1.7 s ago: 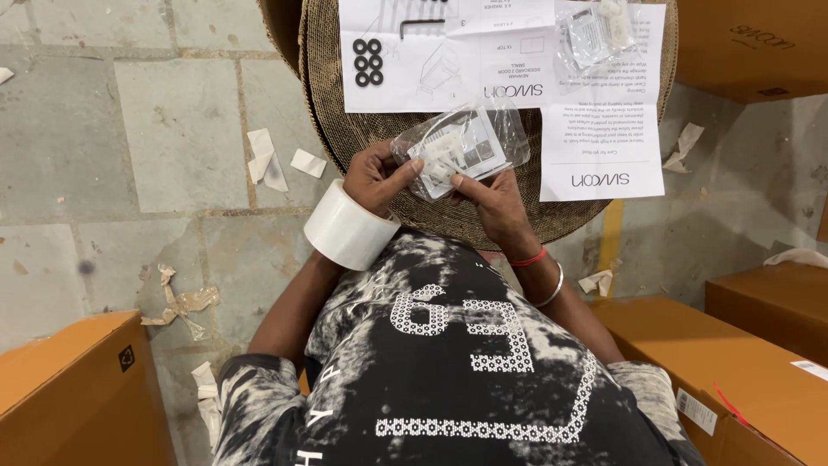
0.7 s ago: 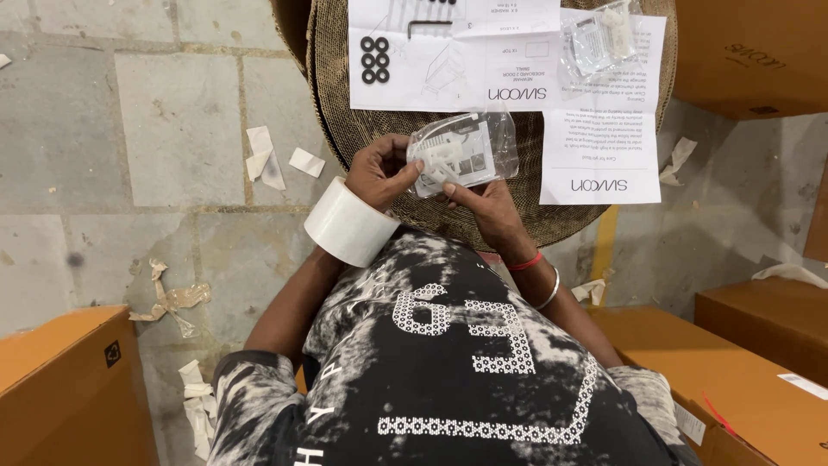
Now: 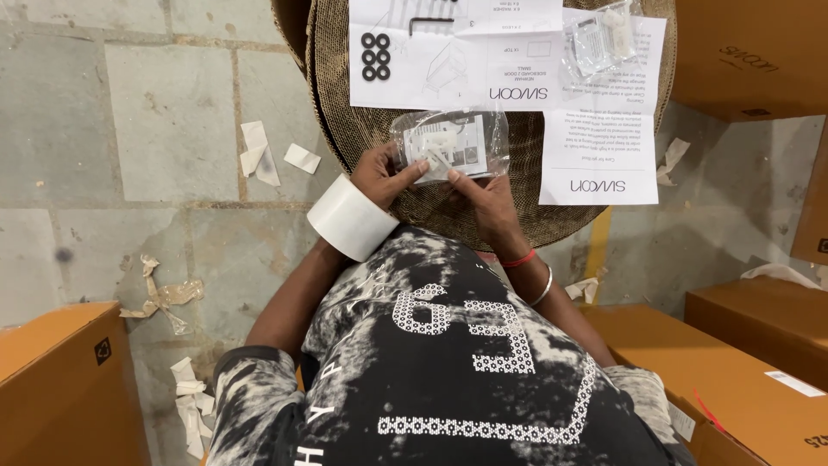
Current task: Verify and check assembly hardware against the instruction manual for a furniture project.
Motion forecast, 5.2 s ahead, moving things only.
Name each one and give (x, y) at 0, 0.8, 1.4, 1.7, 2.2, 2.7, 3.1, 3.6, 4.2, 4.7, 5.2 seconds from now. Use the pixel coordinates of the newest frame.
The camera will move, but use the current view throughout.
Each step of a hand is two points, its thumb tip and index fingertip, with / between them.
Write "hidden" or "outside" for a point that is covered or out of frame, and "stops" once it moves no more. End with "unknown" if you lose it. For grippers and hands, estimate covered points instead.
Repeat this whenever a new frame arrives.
left hand: (424, 167)/(426, 165) (418, 158)/(427, 152) (420, 159)/(429, 152) (418, 156)/(429, 152) (416, 155)/(427, 148) (423, 169)/(430, 148) (419, 162)/(425, 146) (411, 155)/(416, 140) (415, 158)/(419, 147) stops
right hand: (452, 177)/(447, 175) (462, 163)/(465, 156) (468, 161)/(462, 151) (469, 163)/(464, 158) (470, 161)/(467, 150) (468, 165)/(468, 153) (473, 163)/(473, 153) (472, 172)/(475, 160) (474, 167)/(472, 161) (482, 161)/(474, 165) (469, 159)/(462, 156)

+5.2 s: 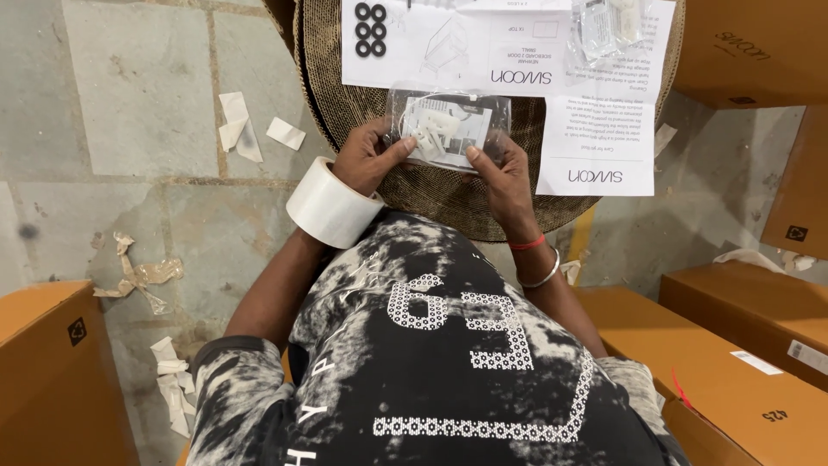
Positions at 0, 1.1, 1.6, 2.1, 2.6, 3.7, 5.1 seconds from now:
clear plastic bag of white fittings with leaflet: (446, 129) (435, 146) (434, 144) (437, 144) (442, 164) (440, 157) (428, 157)
left hand: (412, 142)/(422, 129) (433, 188)/(439, 157) (425, 158)/(430, 138) (422, 155)/(431, 145) (411, 159)/(429, 149) (413, 150)/(433, 157) (398, 142)/(419, 139)
right hand: (471, 147)/(463, 143) (474, 156)/(467, 142) (475, 145)/(469, 140) (481, 140)/(473, 133) (481, 145)/(474, 140) (464, 155)/(468, 150) (622, 50)/outside

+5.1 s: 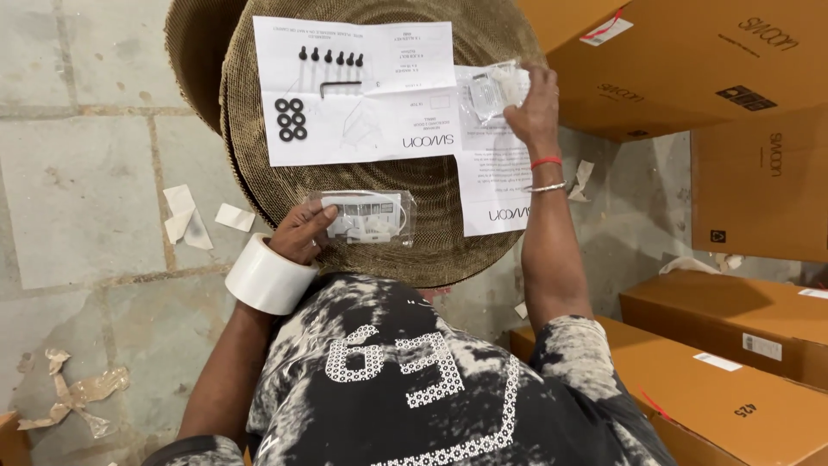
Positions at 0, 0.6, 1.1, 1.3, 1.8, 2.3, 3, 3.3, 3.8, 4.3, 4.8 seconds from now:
clear plastic bag of white fittings with leaflet: (362, 217) (364, 220) (360, 221) (361, 211) (359, 210) (361, 209) (365, 209) (367, 207) (368, 207) (384, 183) (373, 183)
clear plastic bag of white fittings with leaflet: (495, 91) (545, 92) (543, 130) (567, 116) (541, 128) (498, 134) stops
left hand: (332, 209)/(352, 203) (333, 211)/(352, 209) (328, 216)/(342, 215) (333, 202)/(348, 207) (327, 202)/(345, 203) (329, 200)/(348, 202) (336, 201)/(353, 202) (334, 199)/(357, 203) (323, 191)/(355, 197) (349, 197)/(364, 189) (343, 199)/(362, 193)
right hand: (513, 110)/(522, 68) (533, 104)/(546, 83) (536, 140)/(538, 149) (587, 128)/(575, 135) (564, 127)/(556, 129) (521, 127)/(547, 119) (389, 214)/(382, 212) (397, 210)/(387, 207) (404, 201)/(391, 201) (417, 182)/(408, 189) (417, 182)/(401, 187)

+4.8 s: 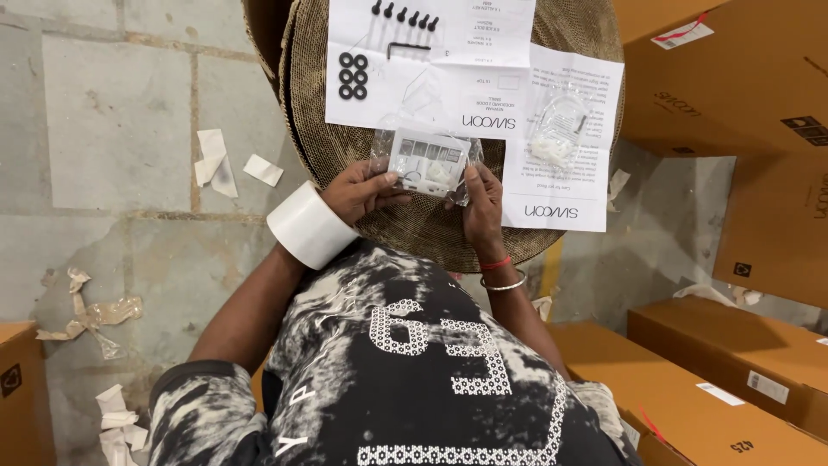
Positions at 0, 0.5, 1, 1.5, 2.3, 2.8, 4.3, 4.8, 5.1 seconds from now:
clear plastic bag of white fittings with leaflet: (426, 163) (421, 146) (419, 139) (408, 156) (418, 134) stops
left hand: (392, 175)/(411, 171) (389, 167)/(406, 162) (378, 158)/(392, 146) (370, 167)/(392, 159) (376, 144)/(399, 142) stops
right hand: (472, 169)/(453, 172) (478, 167)/(480, 167) (418, 193)/(421, 159) (408, 211)/(412, 174) (406, 193)/(418, 145) (417, 218)/(428, 156) (401, 217)/(416, 163) stops

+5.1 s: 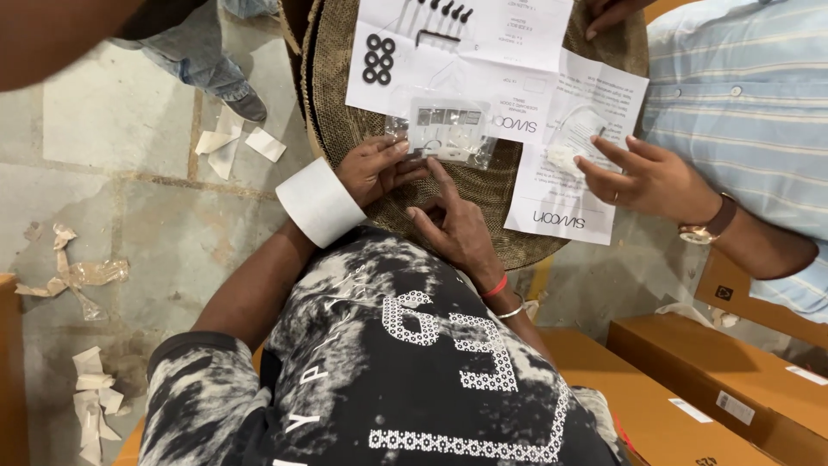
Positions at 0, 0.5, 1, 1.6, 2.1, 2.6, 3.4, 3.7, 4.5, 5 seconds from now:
clear plastic bag of white fittings with leaflet: (442, 132) (445, 133) (445, 132) (444, 132) (447, 137) (443, 137) (457, 147) (457, 163) (443, 153) (439, 148)
left hand: (403, 142)/(422, 141) (406, 142)/(422, 145) (409, 146)/(427, 145) (406, 145)/(425, 145) (405, 149)/(427, 142) (402, 144)/(421, 142) (411, 156)/(428, 155) stops
right hand: (412, 212)/(436, 157) (413, 207)/(444, 150) (413, 206)/(450, 144) (433, 195)/(465, 142) (433, 193)/(449, 157) (435, 193)/(461, 147) (488, 165)/(483, 166) (492, 168)/(486, 170) (464, 178)/(466, 171) (475, 192)/(482, 187)

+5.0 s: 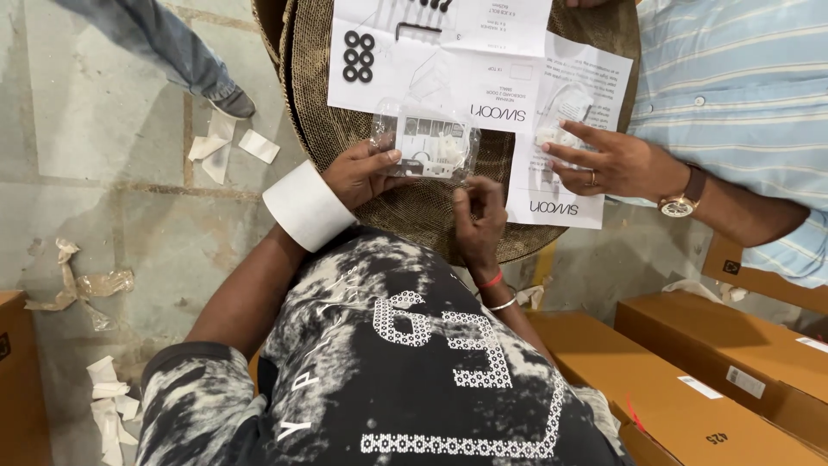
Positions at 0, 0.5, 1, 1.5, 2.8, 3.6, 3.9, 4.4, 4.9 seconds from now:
left hand: (398, 149)/(415, 142) (400, 152)/(419, 141) (395, 156)/(402, 168) (389, 151)/(405, 141) (397, 158)/(414, 144) (397, 159)/(418, 150) (397, 157)/(416, 148) (397, 158)/(417, 148) (390, 154)/(405, 143)
right hand: (467, 187)/(475, 181) (428, 193)/(447, 159) (433, 201)/(452, 164) (426, 204)/(442, 170) (426, 207)/(431, 181) (427, 204)/(430, 182) (427, 205)/(431, 181) (426, 206)/(432, 182) (428, 203)/(432, 175)

